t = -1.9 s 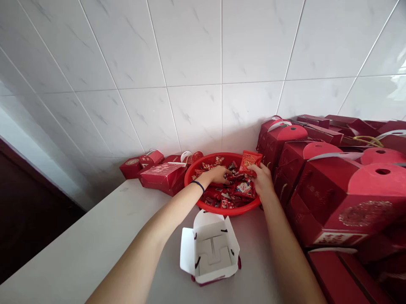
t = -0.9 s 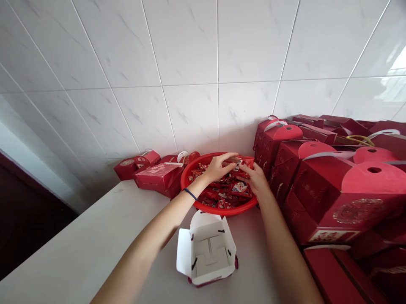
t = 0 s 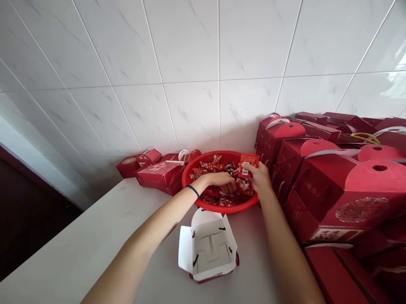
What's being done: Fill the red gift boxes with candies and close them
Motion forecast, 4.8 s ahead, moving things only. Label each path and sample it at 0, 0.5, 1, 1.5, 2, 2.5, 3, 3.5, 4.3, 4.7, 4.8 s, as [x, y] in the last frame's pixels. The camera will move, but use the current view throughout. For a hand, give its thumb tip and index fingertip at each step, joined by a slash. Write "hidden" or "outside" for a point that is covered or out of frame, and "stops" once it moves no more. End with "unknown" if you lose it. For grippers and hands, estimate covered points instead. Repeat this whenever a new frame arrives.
red gift box with slotted lid and cord handles: [211, 250] [211, 250] [211, 250] [211, 250] [211, 250] [211, 250] [211, 250] [211, 250] [211, 260] stops
handful of red candies with an orange packet: [247, 166] [245, 167] [249, 163] [248, 164] [247, 166] [247, 167] [243, 169] [212, 207] [204, 228] [176, 231] [183, 241]
small red wrapped candy: hidden hidden hidden hidden hidden [216, 181] [212, 180] [198, 277] hidden hidden hidden
left hand: [232, 185]/[235, 191] [240, 196]/[244, 189] [238, 186]/[237, 187] [236, 167]/[231, 173] [216, 181]/[226, 181] [212, 190]/[220, 187] [218, 179]/[220, 178] [196, 227]/[202, 221] [185, 245]/[191, 240] [184, 248]/[186, 238] [182, 251]/[189, 240]
right hand: [240, 163]/[246, 160] [237, 166]/[243, 161] [242, 162]/[247, 159] [241, 162]/[245, 159] [239, 163]/[244, 159] [239, 163]/[243, 159] [235, 163]/[239, 160] [204, 225]/[205, 205] [194, 224]/[213, 224] [178, 228]/[188, 227] [185, 236]/[190, 235]

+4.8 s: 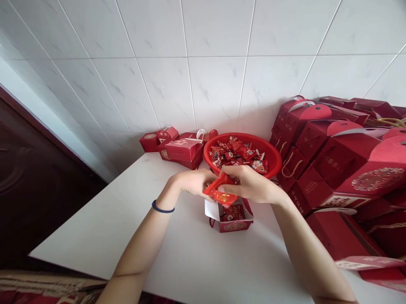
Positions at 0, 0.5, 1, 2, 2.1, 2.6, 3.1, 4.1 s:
red gift box with slotted lid and cord handles: [232, 215] [232, 213] [232, 211] [236, 216] [236, 217] [239, 219] [253, 225] outside
handful of red candies with an orange packet: [221, 191] [230, 209] [230, 209] hidden hidden hidden hidden hidden
left hand: [215, 202]/[218, 196] [213, 202]/[222, 195] [213, 204]/[223, 191] [228, 204]/[230, 187] [230, 206]/[237, 193] [237, 225]/[235, 213] [253, 235]/[252, 225] [253, 230]/[257, 213]
right hand: [223, 188]/[225, 189] [233, 195]/[225, 201] [248, 223]/[231, 197] [250, 218]/[248, 220] [250, 215]/[250, 214] [245, 216]/[249, 200] [244, 240]/[258, 209] outside

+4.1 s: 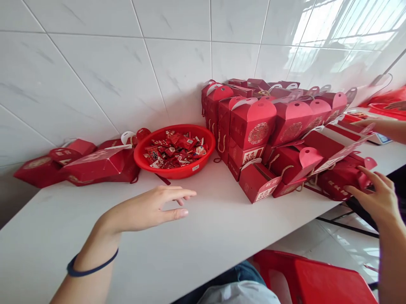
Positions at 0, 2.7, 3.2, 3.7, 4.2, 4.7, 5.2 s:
red gift box with gold emblem and round flaps: hidden [73, 191] [127, 197] [194, 204] [194, 205] [195, 210] [187, 210]
left hand: [188, 212]/[195, 195] [90, 185]/[79, 171] unknown
right hand: [341, 176]/[360, 168] [189, 216]/[180, 209] [188, 216]/[179, 210] [205, 192]/[196, 181] [199, 192]/[202, 188] [203, 194]/[205, 193] [209, 197]/[190, 193]

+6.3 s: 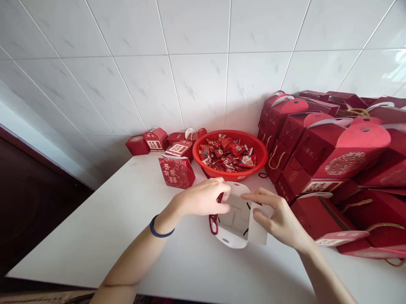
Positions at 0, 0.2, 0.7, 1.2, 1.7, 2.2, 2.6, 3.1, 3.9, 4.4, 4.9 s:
red gift box with gold emblem and round flaps: [235, 217] [231, 211] [230, 209] stops
handful of red wrapped candies: hidden hidden hidden hidden hidden hidden [235, 142] [245, 144] stops
left hand: [228, 208]/[223, 205] [211, 203]/[229, 189] [212, 201]/[226, 184] [218, 161]/[224, 159] [226, 157]/[225, 154] [222, 165]/[226, 159] [233, 148]/[234, 146] [238, 165]/[238, 162] [229, 171]/[235, 167] [231, 153]/[230, 150] [231, 148]/[228, 148]
right hand: [255, 209]/[240, 197] [255, 205]/[242, 193] [247, 197]/[239, 185] [240, 147]/[238, 147] [240, 144]/[239, 144] [240, 144]/[238, 144] [238, 144]/[238, 142] [243, 142]/[243, 142] stops

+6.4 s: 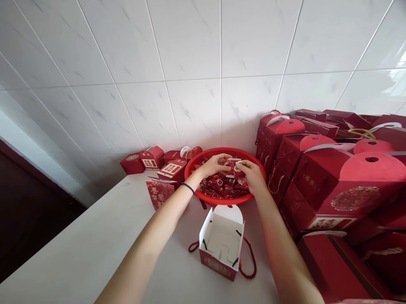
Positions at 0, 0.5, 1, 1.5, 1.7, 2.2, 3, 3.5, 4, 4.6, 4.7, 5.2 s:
handful of red wrapped candies: [235, 165] [239, 168] [240, 169] [240, 169] [240, 170] [240, 169] [240, 169] [241, 169] [241, 169] [245, 166] [248, 164] [225, 194]
orange-red candy packet: hidden hidden hidden hidden hidden hidden hidden [225, 176] [220, 175] [224, 181] [225, 200] [215, 243]
left hand: [233, 170]/[234, 160] [232, 177]/[230, 178] [224, 204]/[233, 195] [225, 205]/[230, 201] [230, 204]/[234, 200] unknown
right hand: [234, 163]/[237, 165] [240, 160]/[241, 162] [242, 161]/[243, 159] [242, 161]/[241, 159] [242, 161]/[241, 159] [241, 160]/[239, 159] [241, 161]/[240, 159] [241, 160]/[240, 159] [241, 159]/[240, 159] [244, 156]/[245, 155] [247, 153]/[246, 151] [206, 201]/[214, 195]

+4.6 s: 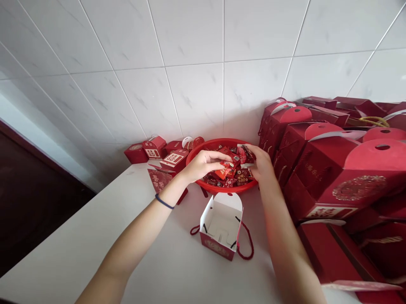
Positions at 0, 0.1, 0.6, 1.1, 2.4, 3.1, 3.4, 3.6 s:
red gift box with gold emblem and round flaps: [221, 228] [221, 228] [223, 230] [219, 233] [223, 236] stops
handful of red wrapped candies: [246, 156] [249, 154] [224, 181] [215, 209] hidden hidden hidden hidden
orange-red candy packet: [224, 171] [224, 188] [214, 228] [214, 228] hidden hidden hidden hidden
left hand: [227, 168]/[232, 162] [225, 186]/[234, 181] [200, 210]/[209, 211] [196, 209]/[201, 213] [204, 231]/[201, 221] [214, 240]/[211, 224] stops
right hand: [245, 146]/[246, 145] [248, 142]/[248, 140] [205, 188]/[214, 183] [210, 199]/[207, 202] [226, 234]/[230, 221] [234, 228]/[231, 220] [235, 228]/[236, 220] [243, 239]/[243, 219]

